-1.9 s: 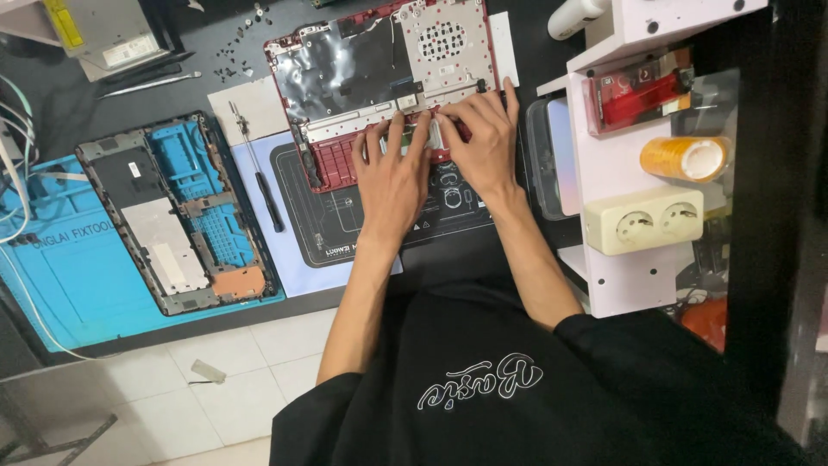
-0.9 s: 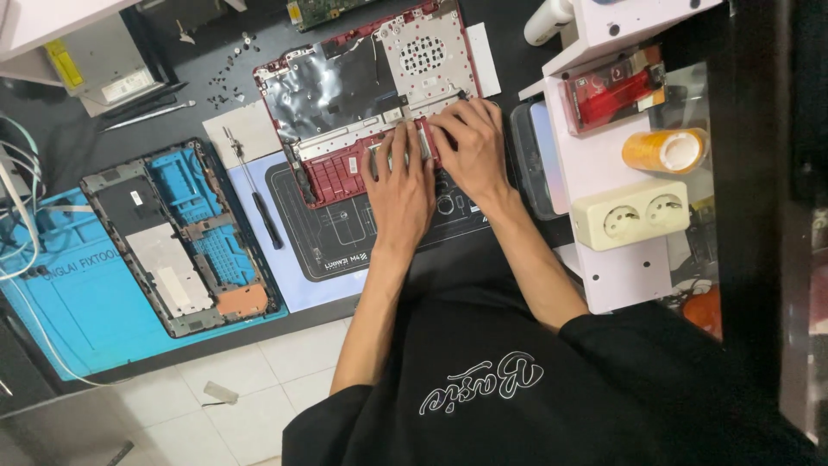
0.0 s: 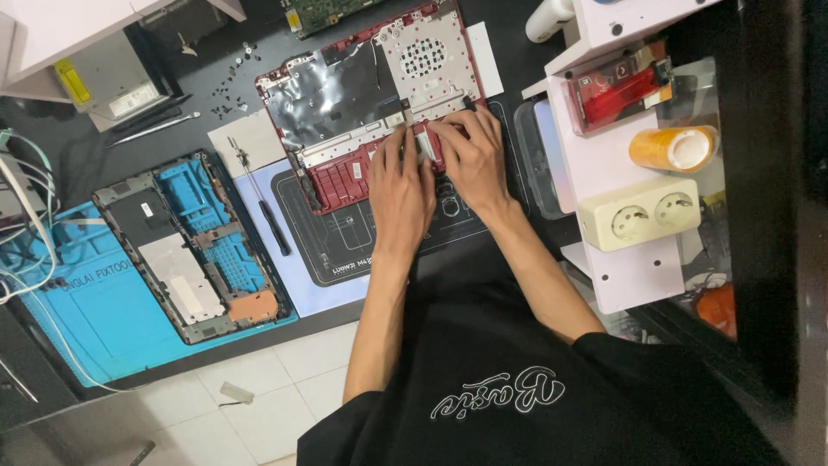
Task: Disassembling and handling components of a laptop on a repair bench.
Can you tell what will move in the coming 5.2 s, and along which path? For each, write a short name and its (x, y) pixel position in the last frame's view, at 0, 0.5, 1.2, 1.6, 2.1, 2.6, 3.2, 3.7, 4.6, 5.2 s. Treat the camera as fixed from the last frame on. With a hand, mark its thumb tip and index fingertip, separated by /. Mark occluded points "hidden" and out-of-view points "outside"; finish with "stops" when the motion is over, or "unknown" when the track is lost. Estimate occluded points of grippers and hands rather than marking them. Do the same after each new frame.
black laptop speaker module: (468, 102) (468, 102) (468, 102) (468, 102) (468, 102) (468, 102) (479, 135) (473, 149) (477, 144) (480, 130)
left hand: (424, 161)/(406, 128) (427, 162)/(411, 127) (430, 161)/(420, 121) (432, 163)/(422, 121) (434, 161)/(424, 120) (435, 161)/(424, 120) (437, 159)/(428, 118) (435, 162)/(432, 120) (436, 167)/(440, 119) (453, 161)/(451, 119)
right hand: (444, 137)/(434, 124) (445, 135)/(435, 120) (446, 134)/(436, 120) (449, 131)/(443, 119) (454, 134)/(446, 120) (458, 136)/(447, 121) (471, 160)/(482, 131) (467, 176)/(485, 123) (455, 174)/(504, 108) (464, 156)/(497, 94)

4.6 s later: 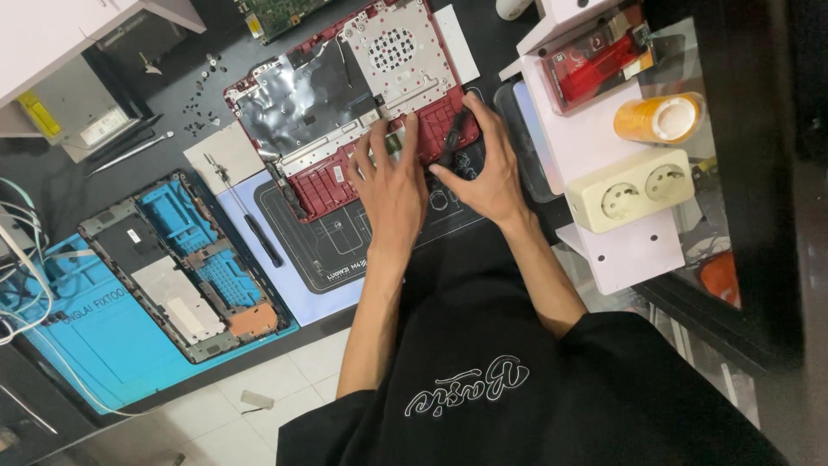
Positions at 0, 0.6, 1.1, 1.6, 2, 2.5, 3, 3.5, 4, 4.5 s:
black laptop speaker module: (454, 135) (456, 120) (455, 115) stops
left hand: (414, 165)/(409, 116) (430, 156)/(421, 114) (433, 160)/(425, 112) (430, 165)/(430, 110) (430, 166)/(433, 109) (428, 160)/(437, 109) stops
right hand: (435, 169)/(474, 96) (441, 149)/(465, 82) (440, 152)/(470, 79) (445, 145)/(466, 69) (451, 144)/(464, 69) (450, 131)/(464, 66) (455, 123)/(468, 72) (459, 116)/(468, 82) (459, 114)/(471, 86) (455, 118)/(466, 95)

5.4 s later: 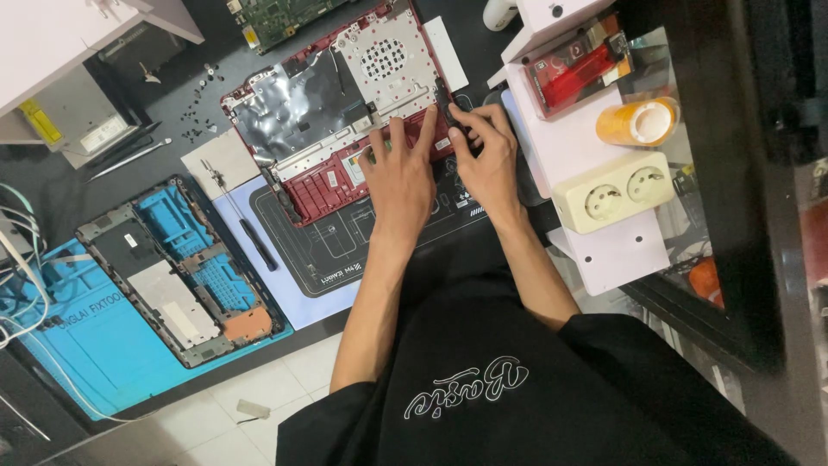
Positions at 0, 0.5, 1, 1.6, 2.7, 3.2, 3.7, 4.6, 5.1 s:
black laptop speaker module: (449, 113) (446, 108) (446, 106) (442, 110) (443, 119) (441, 124) (440, 126) (439, 137) (439, 137)
left hand: (420, 161)/(429, 107) (419, 161)/(428, 106) (420, 157)/(427, 102) (416, 162)/(420, 112) (404, 186)/(401, 147) (364, 192)/(356, 173) (283, 207)/(253, 191) stops
right hand: (451, 131)/(452, 104) (449, 126)/(444, 92) (450, 126)/(442, 97) (447, 124)/(439, 95) (443, 136)/(439, 102) (441, 140)/(442, 103) (441, 142)/(442, 105) (362, 151)/(353, 96) (376, 146)/(349, 90)

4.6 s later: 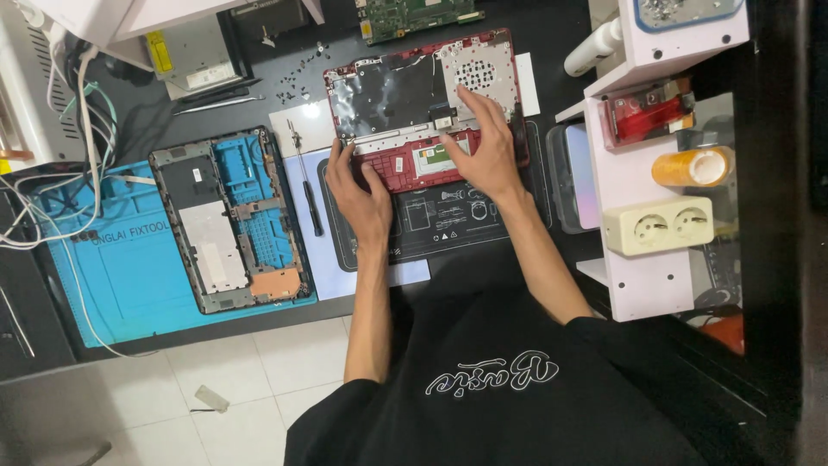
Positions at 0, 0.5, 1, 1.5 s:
left hand: (365, 165)/(351, 146) (365, 166)/(350, 146) (365, 165)/(351, 145) (355, 134)/(342, 110)
right hand: (449, 135)/(463, 86) (460, 137)/(460, 81) (460, 136)/(455, 86) (464, 102)/(471, 58)

